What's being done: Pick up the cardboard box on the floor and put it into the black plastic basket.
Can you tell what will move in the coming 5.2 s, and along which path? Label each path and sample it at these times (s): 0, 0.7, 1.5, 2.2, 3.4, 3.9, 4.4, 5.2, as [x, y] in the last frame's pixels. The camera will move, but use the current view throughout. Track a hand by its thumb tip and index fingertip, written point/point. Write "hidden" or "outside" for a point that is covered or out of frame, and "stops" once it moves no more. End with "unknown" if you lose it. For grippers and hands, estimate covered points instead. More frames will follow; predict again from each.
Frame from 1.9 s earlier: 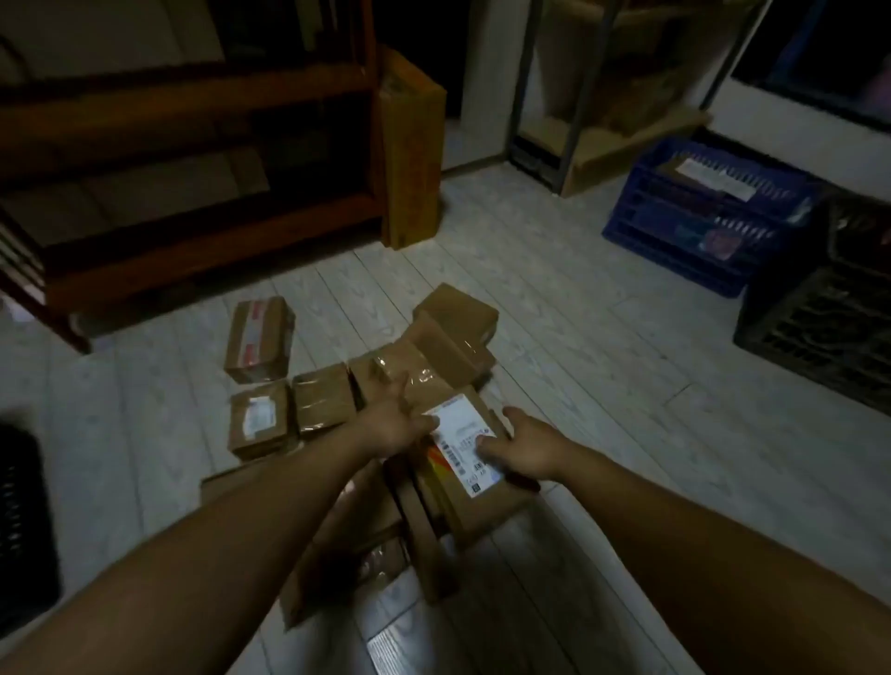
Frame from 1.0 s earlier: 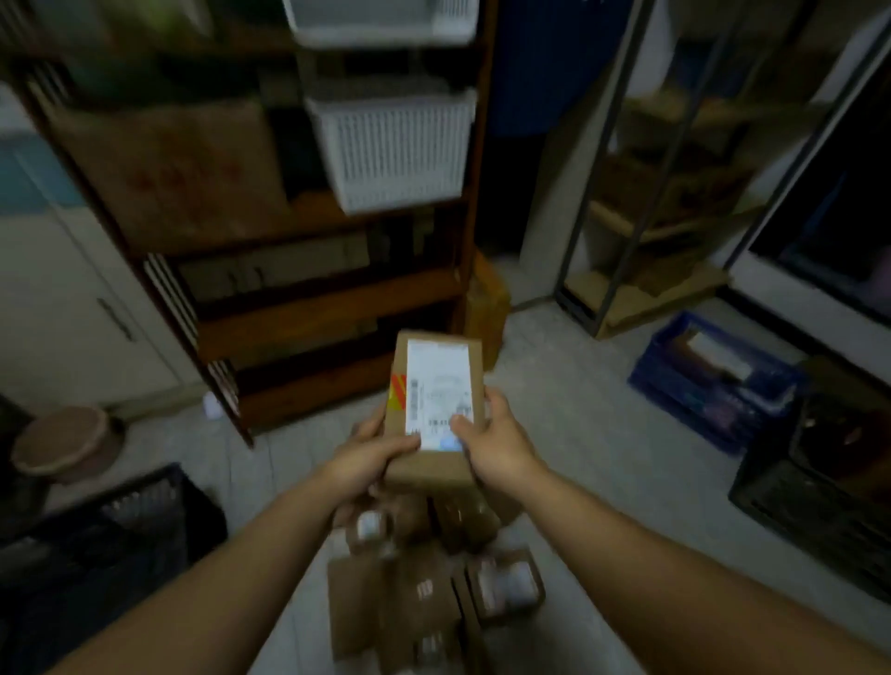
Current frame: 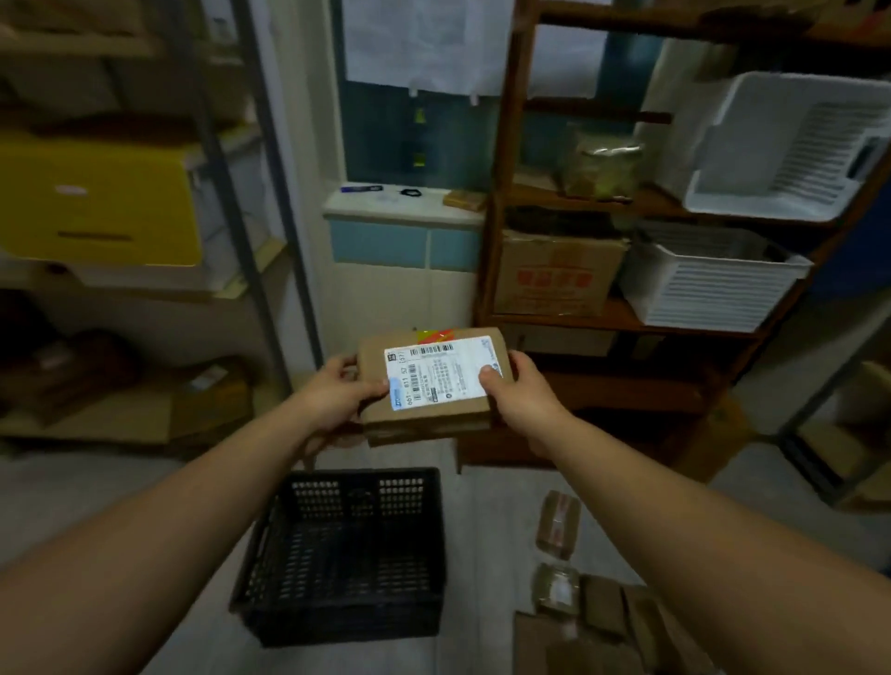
cardboard box with white label and red-yellow tape: [433, 380] [335, 394] [332, 523] [320, 528] stops
left hand: [390, 385]/[366, 362] [299, 399]/[280, 363] [313, 535]/[307, 510] [308, 541]/[302, 520] [523, 460]/[522, 410] [816, 656]/[778, 565] [810, 617]/[770, 551] outside
right hand: [483, 367]/[497, 351] [353, 402]/[367, 370] [333, 533]/[347, 509] [332, 537]/[345, 516] [669, 555]/[689, 546] outside outside outside

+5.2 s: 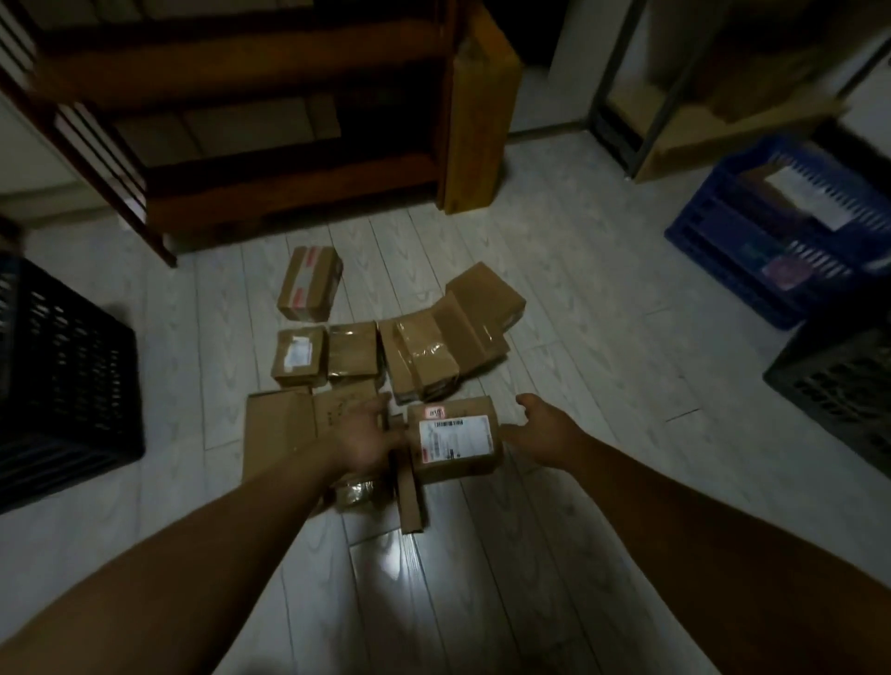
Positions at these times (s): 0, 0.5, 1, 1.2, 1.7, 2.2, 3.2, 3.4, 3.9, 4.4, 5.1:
cardboard box with white label and red-edged sticker: [454, 437] [454, 435] [408, 248] outside hidden hidden hidden outside outside outside outside
left hand: [409, 432]/[410, 406] [430, 452]/[428, 431] [328, 296]/[293, 197] unknown
right hand: [498, 425]/[521, 394] [472, 446]/[492, 416] [446, 298]/[500, 210] unknown

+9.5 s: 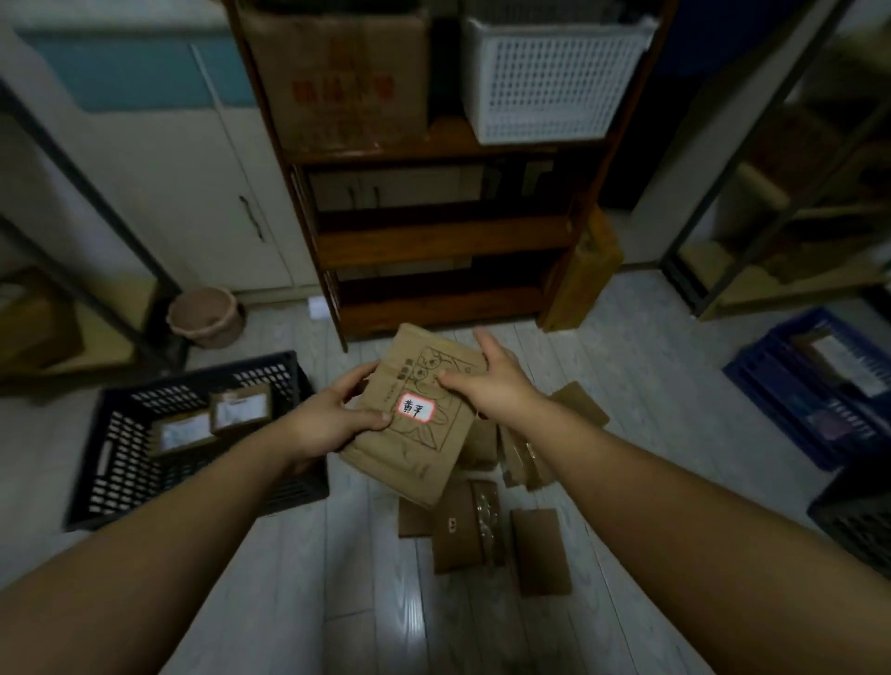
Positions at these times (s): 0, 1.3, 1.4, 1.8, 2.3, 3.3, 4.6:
cardboard box with cartoon print: [415, 412] outside outside outside [171, 355] [270, 398] [285, 416]
left hand: [403, 422]/[388, 362] outside outside outside [160, 380]/[173, 359] [227, 426]/[240, 410] [125, 377]/[134, 344]
right hand: [441, 375]/[474, 327] outside outside outside/[20, 213] [157, 371]/[194, 336] [258, 421]/[272, 398] [194, 361]/[233, 330]

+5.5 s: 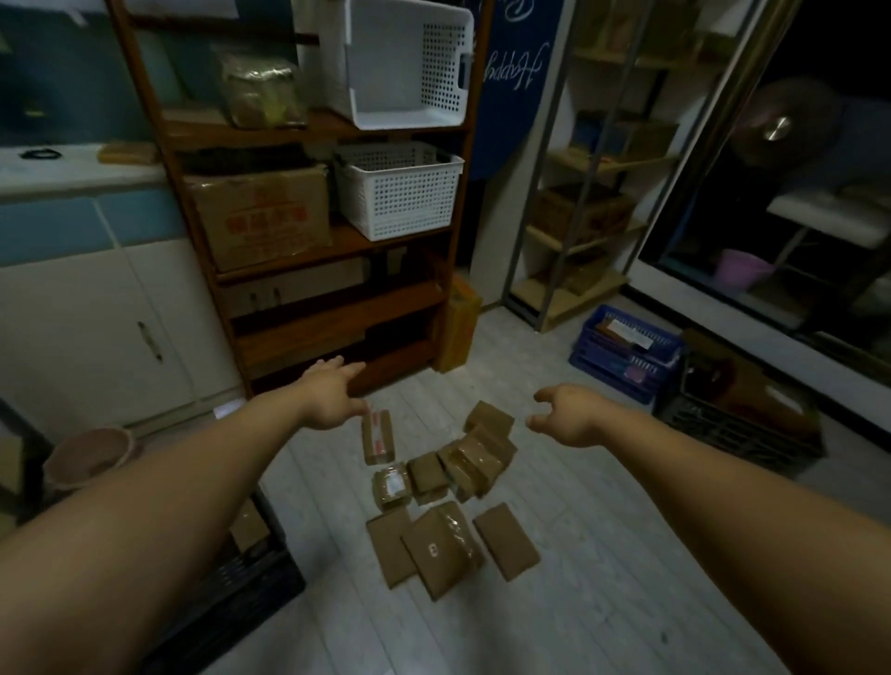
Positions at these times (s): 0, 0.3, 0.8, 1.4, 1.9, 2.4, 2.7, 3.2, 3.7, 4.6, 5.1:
flat cardboard box with small red-edged sticker: [434, 551] [434, 551] [434, 551] [433, 553] [428, 554] [411, 482] [378, 431] [219, 383] outside [70, 569] [104, 591]
left hand: [372, 401]/[362, 357] [456, 424]/[440, 384] [474, 433]/[453, 409] [443, 539]/[418, 532] [443, 560]/[440, 564] [408, 506]/[393, 482] [352, 456]/[321, 438] [170, 435]/[109, 412] outside [25, 606]/outside [84, 631]/[72, 604]
right hand: [527, 418]/[537, 391] [594, 425]/[596, 395] [561, 424]/[560, 406] [473, 519]/[470, 511] [461, 548]/[452, 535] [450, 470]/[446, 443] [435, 394]/[433, 372] [305, 372]/[304, 329] [49, 472]/[58, 412] [95, 571]/[107, 535] [132, 597]/[137, 568]

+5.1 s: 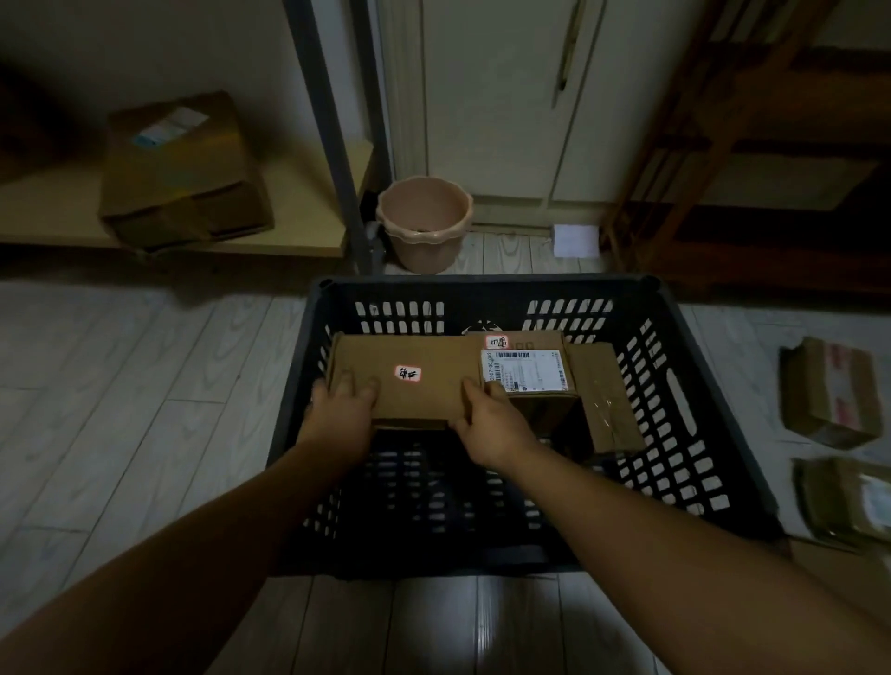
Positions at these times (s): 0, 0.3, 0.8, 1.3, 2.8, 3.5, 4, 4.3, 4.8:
left hand: [379, 423]/[375, 372] [379, 442]/[378, 375] stops

